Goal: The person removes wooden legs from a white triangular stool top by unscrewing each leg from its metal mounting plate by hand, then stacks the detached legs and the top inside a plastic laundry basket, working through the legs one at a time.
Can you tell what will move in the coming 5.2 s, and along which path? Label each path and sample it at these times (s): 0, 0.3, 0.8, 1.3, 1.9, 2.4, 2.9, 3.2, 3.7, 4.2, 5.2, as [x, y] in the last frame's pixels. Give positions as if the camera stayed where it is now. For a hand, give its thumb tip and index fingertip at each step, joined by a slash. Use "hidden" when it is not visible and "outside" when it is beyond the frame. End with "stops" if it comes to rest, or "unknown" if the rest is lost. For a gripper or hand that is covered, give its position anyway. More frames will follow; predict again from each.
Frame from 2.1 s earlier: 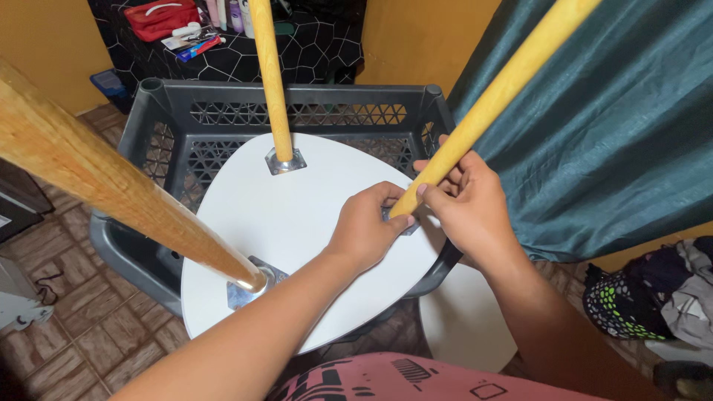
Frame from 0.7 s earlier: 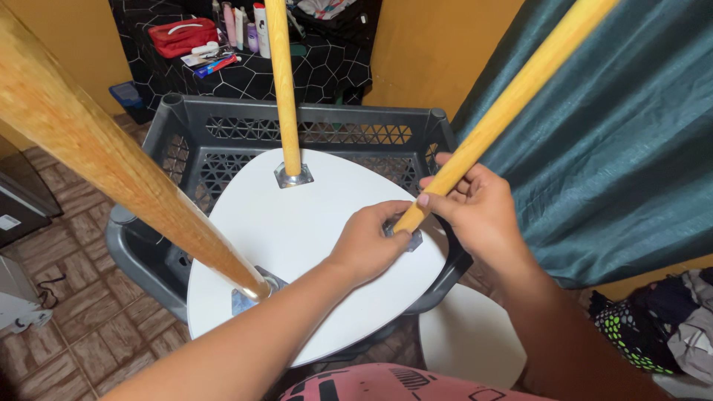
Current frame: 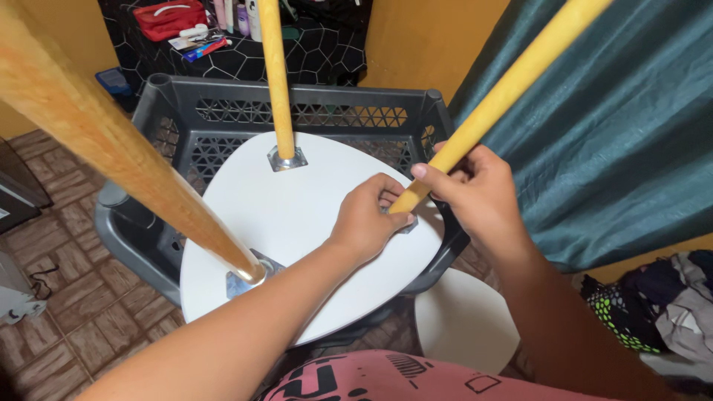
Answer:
large white triangular stool top: [306, 236] [306, 236] [306, 236] [306, 236] [315, 232] [297, 233] [292, 215] [291, 217] [298, 213] stops
long wooden leg: [490, 109] [490, 117] [465, 110] [528, 114] [427, 234] [413, 200] [421, 233] [417, 218] stops
long wooden leg: [123, 156] [123, 156] [123, 156] [123, 156] [196, 142] [340, 176] [275, 146] [267, 155] [180, 218] [197, 197] [215, 173]
long wooden leg: [277, 76] [277, 76] [277, 76] [277, 76] [265, 96] [191, 105] [196, 99] [201, 101] stops
left hand: [413, 221]/[403, 197] [405, 213]/[406, 185] [410, 210]/[409, 180] [389, 242]/[393, 210] [247, 218]/[247, 183] [205, 292]/[220, 235] [229, 249]/[236, 210] [220, 260]/[238, 222] [228, 260]/[255, 207] [241, 256]/[256, 219] [250, 245]/[254, 207]
right hand: [423, 172]/[438, 153] [432, 169]/[445, 135] [428, 159]/[447, 130] [501, 121]/[519, 91] [403, 271]/[420, 247] [391, 231]/[406, 208] [410, 240]/[424, 207] [403, 231]/[412, 203] [238, 294]/[264, 259] [247, 294]/[262, 261] [265, 285]/[268, 266]

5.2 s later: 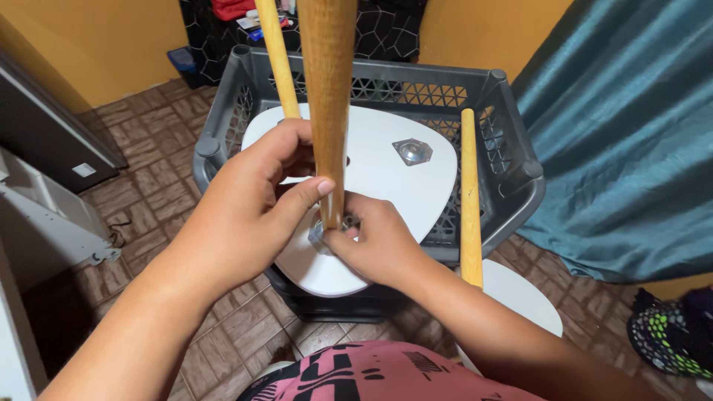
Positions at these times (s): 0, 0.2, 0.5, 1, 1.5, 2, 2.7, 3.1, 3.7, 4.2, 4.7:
long wooden leg: [329, 95] [313, 99] [333, 91] [380, 88] [385, 95] [369, 100] [365, 102] [380, 107] [390, 110] [376, 102] [410, 111]
left hand: [331, 184]/[336, 149] [339, 182]/[320, 147] [357, 186]/[321, 151] [324, 172]/[333, 133] [312, 189]/[325, 135] [324, 190]/[319, 126] [326, 193]/[311, 152] [316, 197]/[319, 153] [318, 192]/[326, 148] [320, 188]/[326, 144] [372, 162]/[382, 110]
right hand: [326, 235]/[328, 219] [308, 243]/[331, 199] [321, 228]/[327, 191] [318, 220]/[324, 191] [315, 212]/[320, 201] [314, 219]/[318, 195] [306, 230]/[309, 185] [312, 225]/[309, 176] [310, 228]/[313, 197] [314, 219]/[310, 180] [348, 218]/[345, 182]

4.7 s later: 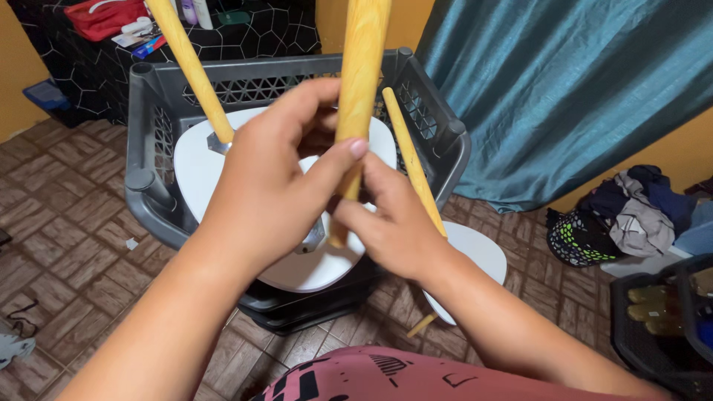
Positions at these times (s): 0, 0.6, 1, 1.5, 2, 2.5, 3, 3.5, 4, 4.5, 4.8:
long wooden leg: [359, 95] [434, 157] [420, 161] [417, 125] stops
long wooden leg: [189, 65] [189, 65] [189, 65] [196, 62] [176, 29] [177, 32] [188, 39] [185, 43] [186, 42] [184, 38] [181, 28]
left hand: [365, 142]/[358, 92] [372, 216]/[359, 187] [325, 207]/[322, 184] [209, 31]/[192, 14] [208, 34]/[197, 17] [207, 44]/[188, 27] [218, 66]/[203, 56] [219, 75]/[193, 58] [212, 60]/[185, 48] [215, 73]/[191, 60] [213, 76]/[201, 63]
right hand: [339, 206]/[324, 173] [441, 201]/[447, 164] [419, 185]/[433, 168] [277, 120]/[283, 102] [209, 130]/[232, 118] [222, 125]/[217, 118] [224, 135]/[221, 112] [223, 126]/[214, 106] [217, 127]/[215, 104] [216, 123]/[215, 106] [221, 115]/[208, 102]

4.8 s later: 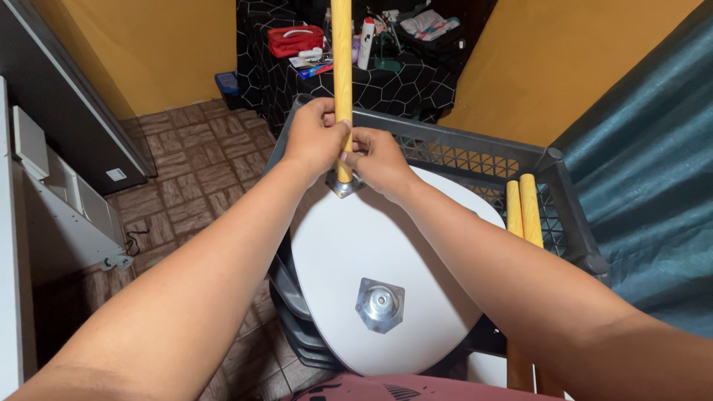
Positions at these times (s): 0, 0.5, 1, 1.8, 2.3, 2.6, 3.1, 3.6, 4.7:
long wooden leg: [343, 86] [343, 85] [346, 89] [346, 87] [351, 86] [424, 129] [573, 264] [593, 212] [500, 259]
left hand: [349, 123]/[344, 108] [349, 126]/[347, 110] [354, 119]/[352, 109] [354, 120]/[341, 106] [362, 90]/[359, 85] [440, 117]/[452, 82] [514, 214]/[540, 204] [607, 223]/[556, 219] [514, 246]/[490, 233]
right hand: [341, 157]/[335, 141] [340, 160]/[336, 138] [344, 159]/[336, 137] [343, 153]/[339, 129] [350, 146]/[354, 127] [427, 211]/[422, 196] outside/[681, 284] [618, 292]/[594, 273] [576, 346]/[570, 329]

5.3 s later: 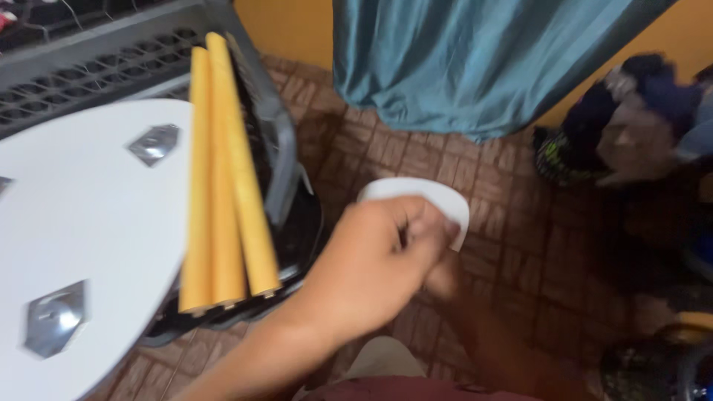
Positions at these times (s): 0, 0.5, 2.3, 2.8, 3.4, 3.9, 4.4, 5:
small white triangular stool: [418, 217] [441, 192] outside hidden [46, 212] [71, 211] [133, 204] [158, 189]
left hand: [441, 225]/[448, 240] [392, 284]/[382, 285] outside unknown
right hand: [404, 244]/[390, 231] [448, 227]/[440, 228] unknown

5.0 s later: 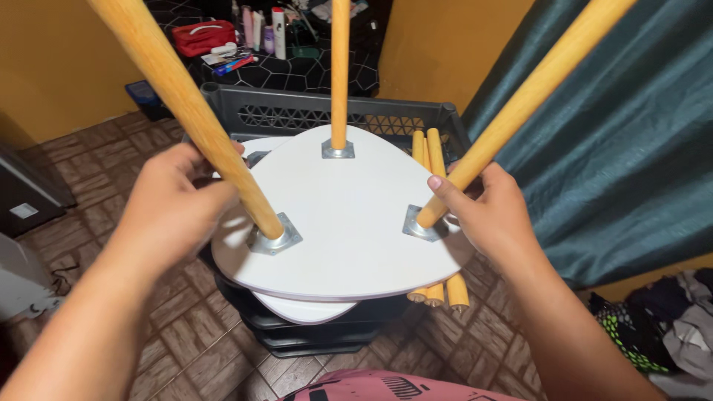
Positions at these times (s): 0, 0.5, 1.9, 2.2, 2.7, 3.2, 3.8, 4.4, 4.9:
small white triangular stool: [340, 217] [343, 212] [344, 218] [344, 218] [344, 218] [344, 218] [344, 218] [338, 227] [358, 220]
short wooden leg: [521, 111] [519, 114] [518, 109] [520, 109] [534, 104] [523, 108] [544, 123] [328, 169] [363, 108]
left hand: [235, 186]/[234, 158] [410, 238]/[391, 215] [458, 209]/[445, 180] [465, 198]/[464, 174] [480, 198]/[469, 172] [478, 199]/[465, 170] [450, 197]/[435, 166] [235, 157]/[238, 114] [238, 152]/[240, 119]
right hand: [433, 183]/[451, 177] [448, 177]/[461, 178] [458, 160]/[474, 129] [471, 155]/[479, 116] [484, 145]/[492, 103] [480, 140]/[491, 93] [504, 107]/[508, 78] [301, 187]/[312, 150] [330, 103]/[338, 110]

